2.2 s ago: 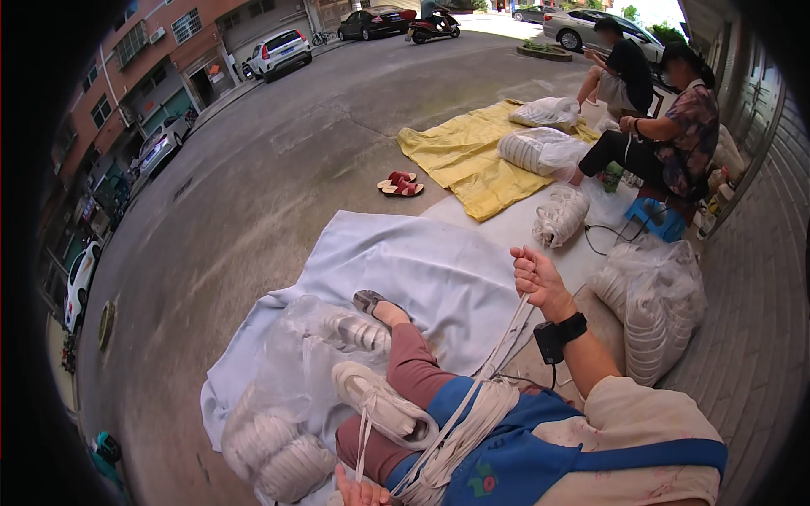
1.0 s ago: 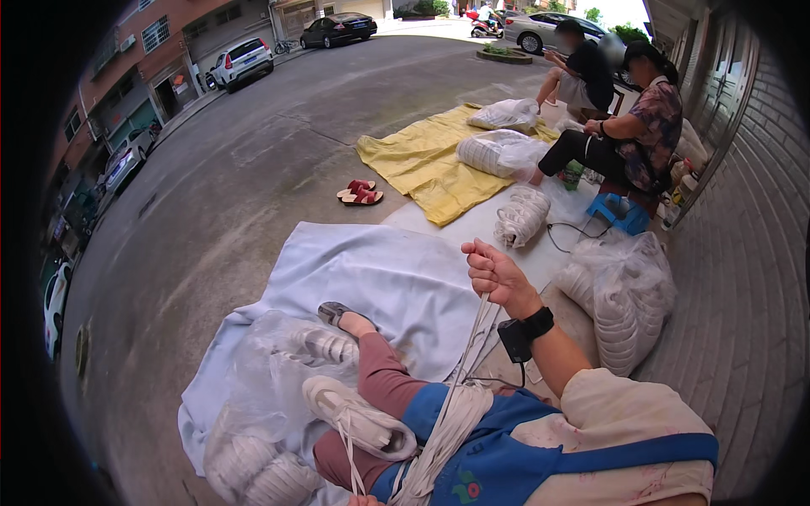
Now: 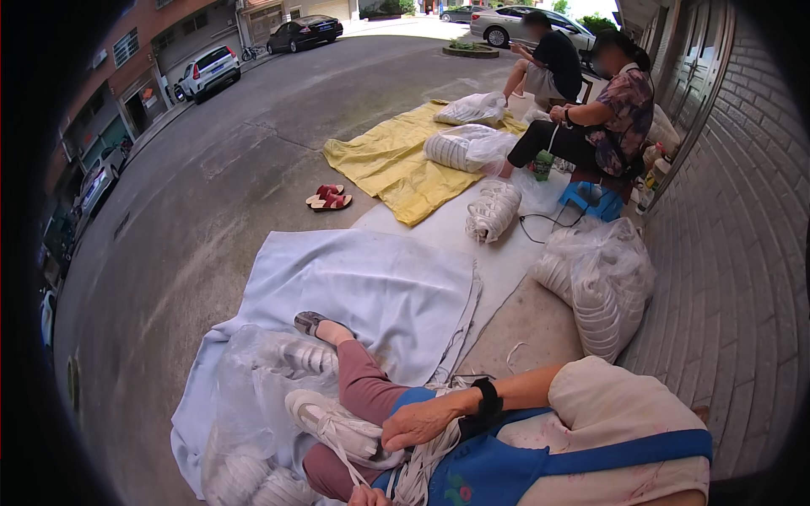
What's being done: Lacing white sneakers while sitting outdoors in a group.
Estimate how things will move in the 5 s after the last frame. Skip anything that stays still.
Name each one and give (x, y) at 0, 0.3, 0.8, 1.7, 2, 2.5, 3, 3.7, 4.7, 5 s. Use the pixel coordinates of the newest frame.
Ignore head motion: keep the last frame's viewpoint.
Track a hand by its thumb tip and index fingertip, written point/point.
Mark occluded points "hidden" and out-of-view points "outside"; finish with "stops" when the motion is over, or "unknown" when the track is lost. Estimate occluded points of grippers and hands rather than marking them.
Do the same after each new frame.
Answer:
flat white shoelace: (342, 453) (363, 439) (330, 430) (330, 428) (330, 426) (326, 429) (328, 435) (323, 431) stops
left hand: (353, 485)/(368, 504) (391, 451)/(405, 469) outside outside (330, 451)/(325, 448) (310, 445)/(311, 446) (326, 452)/(328, 456) (328, 437)/(330, 445) (317, 485)/(311, 483) (342, 468)/(338, 458)
right hand: (390, 450)/(395, 449) (351, 434)/(354, 450) (370, 403)/(377, 412) (360, 374)/(360, 374) (338, 418)/(349, 413) (345, 429)/(351, 422) (343, 435)/(337, 430) (347, 429)/(343, 423) (384, 355)/(378, 357) (390, 427)/(381, 421)

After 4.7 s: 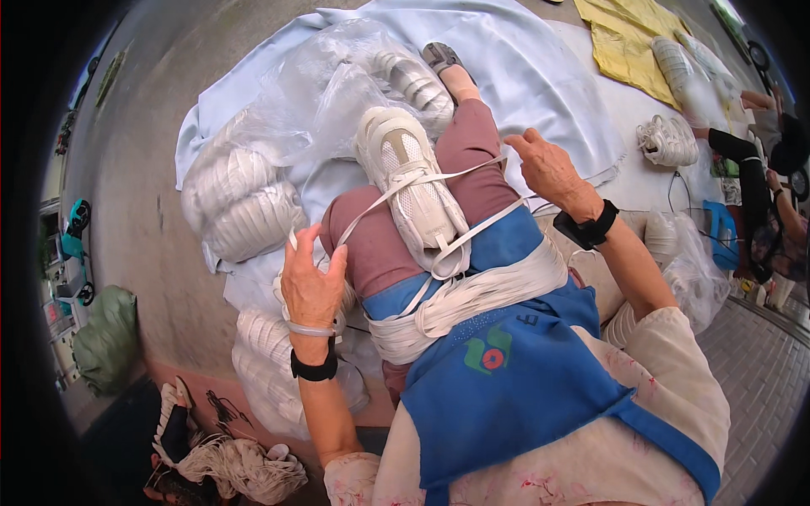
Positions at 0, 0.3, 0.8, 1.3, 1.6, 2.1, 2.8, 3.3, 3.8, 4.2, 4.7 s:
left hand: (331, 245)/(324, 237) (386, 247)/(389, 230) (384, 257)/(384, 254) (372, 250)/(375, 254) (368, 244)/(376, 238) (371, 229)/(380, 226) (373, 205)/(379, 205) (377, 198)/(384, 198) (376, 193)/(376, 194) (377, 192)/(379, 197) (377, 200)/(379, 208)
right hand: (526, 157)/(517, 151) (475, 237)/(471, 222) (527, 211)/(525, 209) (466, 243)/(466, 230) (472, 235)/(473, 226) (475, 229)/(474, 225) (493, 210)/(496, 206) (492, 208)/(493, 205) (461, 187)/(460, 185) (445, 176)/(447, 181) (439, 173)/(441, 184)

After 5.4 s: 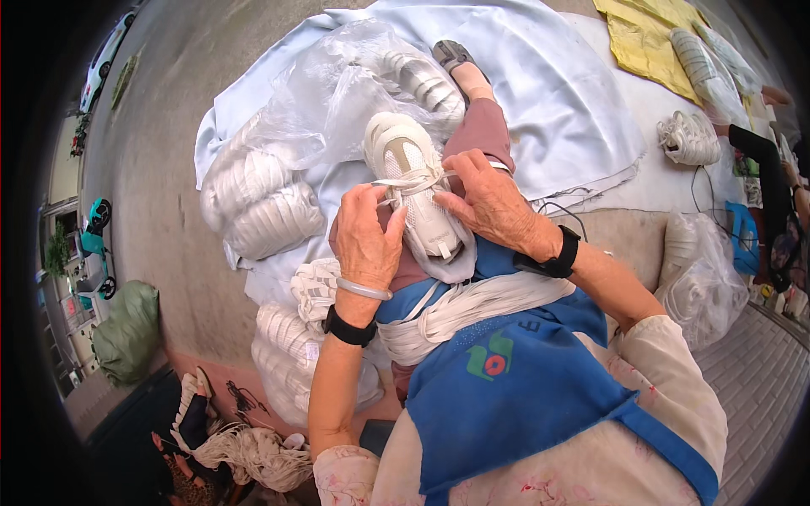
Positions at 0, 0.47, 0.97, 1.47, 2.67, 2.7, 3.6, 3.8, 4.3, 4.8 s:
white sneaker: (416, 191) (415, 192) (421, 182) (409, 170) (395, 162) (397, 160) (448, 211) (454, 225) (455, 226) (431, 188)
flat white shoelace: (415, 183) (414, 185) (417, 175) (486, 174) (476, 165) (480, 165) (497, 205) (461, 230) (524, 285) (434, 197)
left hand: (403, 209)/(385, 190) (400, 221)/(392, 204) (398, 208)/(402, 192) (396, 201)/(392, 194) (386, 194)/(376, 190) (386, 193)/(375, 189) (452, 275)/(450, 259) (498, 349)/(505, 330) (498, 325)/(513, 312) (429, 239)/(440, 224)
right hand: (444, 197)/(452, 169) (452, 202)/(451, 187) (445, 203)/(437, 189) (413, 196)/(416, 186) (384, 207)/(394, 199) (385, 207)/(395, 199) (442, 258)/(457, 273) (429, 209)/(434, 246) (443, 261)/(441, 267) (426, 279)/(431, 279)

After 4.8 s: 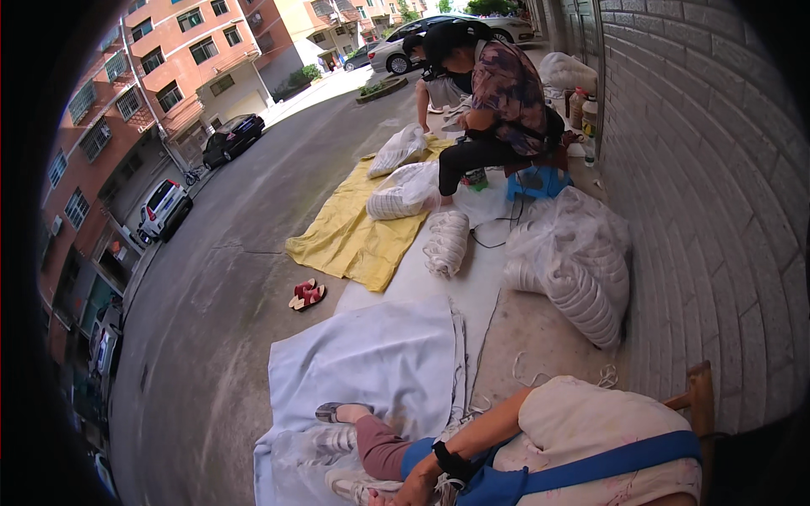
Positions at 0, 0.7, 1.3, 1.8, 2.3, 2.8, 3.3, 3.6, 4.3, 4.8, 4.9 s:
white sneaker: (363, 487) (364, 490) (360, 486) (379, 497) (373, 490) (366, 494) stops
left hand: (389, 503)/(388, 494) outside outside outside unknown
right hand: outside (413, 502)/(422, 502) (367, 496)/(367, 497) (386, 461)/(379, 459) (389, 426)/(390, 426) (373, 480)/(369, 475) (383, 489)/(379, 484) (383, 490)/(380, 484) stops

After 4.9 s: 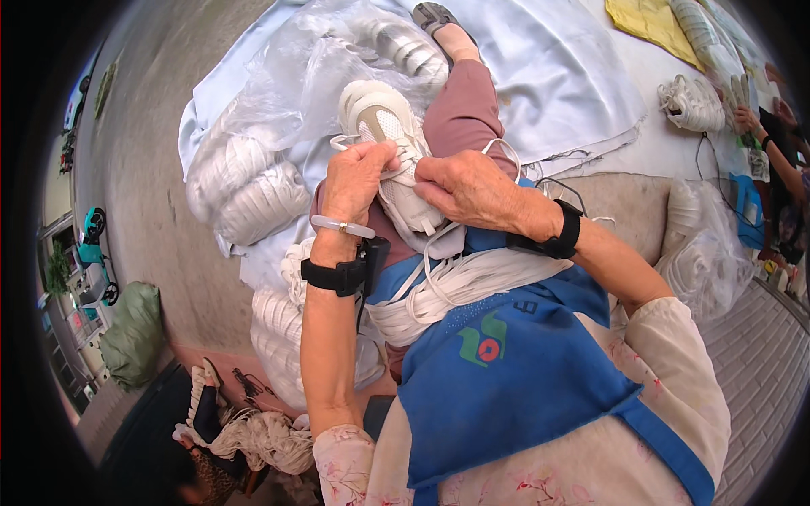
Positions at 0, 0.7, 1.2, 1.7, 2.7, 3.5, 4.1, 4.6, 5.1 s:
left hand: (393, 140)/(393, 157) (377, 183)/(375, 186) (358, 209)/(355, 207) (353, 230)/(355, 213) (349, 202)/(348, 195) (369, 227)/(379, 225) (368, 209)/(369, 206) (362, 193)/(369, 192) (362, 184)/(371, 190)
right hand: (422, 189)/(437, 185) (471, 166)/(476, 167) (503, 131)/(506, 129) (466, 171)/(460, 151) (493, 151)/(480, 145) (532, 172)/(528, 167) (494, 239)/(491, 232) (497, 208)/(493, 200) (472, 189)/(476, 183)

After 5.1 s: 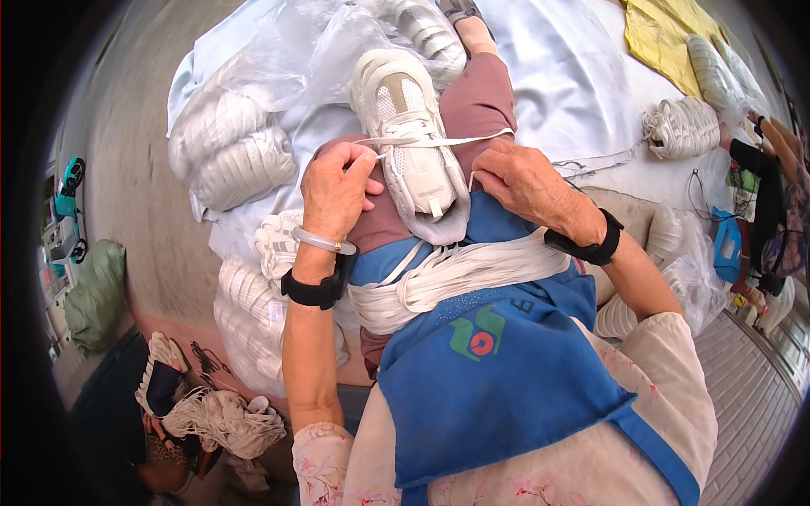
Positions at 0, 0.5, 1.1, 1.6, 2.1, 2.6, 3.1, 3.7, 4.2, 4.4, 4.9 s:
white sneaker: (409, 142) (411, 140) (410, 141) (412, 141) (413, 139) (408, 132) (392, 147) (402, 131) (404, 142) (408, 137) (411, 135)
flat white shoelace: (409, 140) (409, 137) (407, 138) (410, 136) (414, 134) (398, 140) (392, 153) (419, 159) (435, 180) (447, 199) (443, 191)
left hand: (368, 153)/(375, 161) (375, 156)/(373, 158) (384, 173)/(378, 154) (380, 165)/(383, 149) (390, 155)/(395, 146) (461, 232)/(459, 224) (590, 315)/(604, 301) (456, 176)/(485, 197) (541, 317)/(533, 310) (419, 205)/(419, 207) (391, 140)/(387, 142)
right hand: (482, 177)/(486, 171) (451, 134)/(449, 131) (440, 138)/(443, 136) (445, 145)/(450, 135) (448, 159)/(447, 144) (446, 157)/(446, 147) (442, 199)/(447, 207) (528, 307)/(508, 291) (448, 196)/(437, 212) (461, 214)/(459, 234) (442, 220)/(441, 242)

